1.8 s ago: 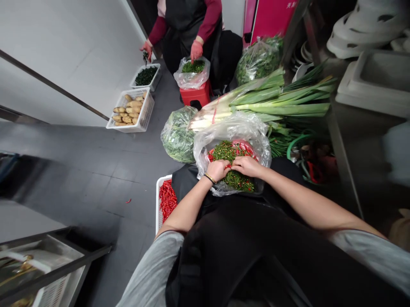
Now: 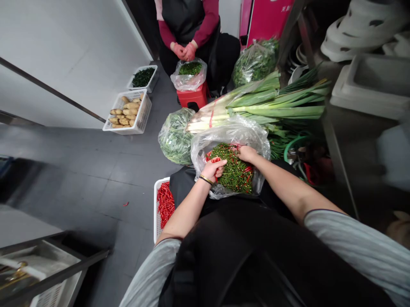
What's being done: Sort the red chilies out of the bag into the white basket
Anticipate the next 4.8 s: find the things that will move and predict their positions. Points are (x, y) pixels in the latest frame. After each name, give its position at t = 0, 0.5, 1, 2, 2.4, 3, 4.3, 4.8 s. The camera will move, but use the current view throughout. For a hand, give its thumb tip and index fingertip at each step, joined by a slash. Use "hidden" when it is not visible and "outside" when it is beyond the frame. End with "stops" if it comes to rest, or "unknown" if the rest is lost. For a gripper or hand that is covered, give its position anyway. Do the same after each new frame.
handful of red chilies: (216, 161) (227, 164) (208, 165) (211, 167) (227, 154) (223, 176) (218, 164) (227, 165)
left hand: (229, 161)/(218, 165) (241, 163)/(234, 165) (215, 161)/(214, 159) (223, 162)/(214, 163) (240, 159)/(232, 155) (232, 187)/(226, 179) (226, 162)/(223, 161) (239, 164)/(234, 163)
right hand: (236, 154)/(239, 153) (234, 153)/(235, 152) (235, 161)/(231, 155) (233, 166)/(234, 165) (232, 150)/(236, 152) (236, 175)/(237, 178) (237, 152)/(243, 154) (237, 156)/(240, 158)

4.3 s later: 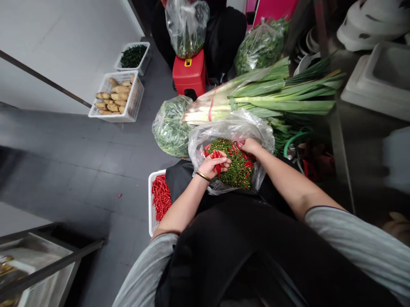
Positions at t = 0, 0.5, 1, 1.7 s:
handful of red chilies: (218, 160) (227, 161) (224, 159) (209, 161)
left hand: (227, 159)/(224, 157) (240, 161)/(235, 159) (236, 158)/(228, 157) (224, 162)/(216, 159)
right hand: (236, 146)/(242, 148) (237, 151)/(240, 153) (235, 155)/(239, 158) (234, 163)/(234, 164)

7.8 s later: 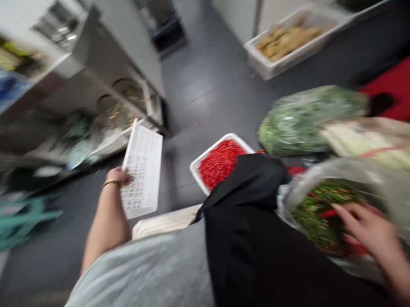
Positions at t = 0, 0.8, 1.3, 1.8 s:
white slotted plastic basket: hidden (331, 47) (335, 61) (335, 61)

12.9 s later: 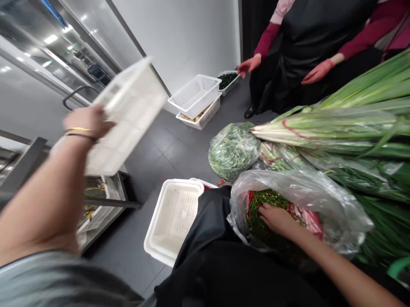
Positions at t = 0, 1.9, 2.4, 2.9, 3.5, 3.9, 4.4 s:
cream perforated plastic basket: (120, 118) hidden hidden hidden (216, 80) stops
cream perforated plastic basket: (174, 220) (142, 226) hidden hidden hidden hidden hidden
left hand: (115, 120)/(102, 118) (124, 258)/(126, 251) unknown

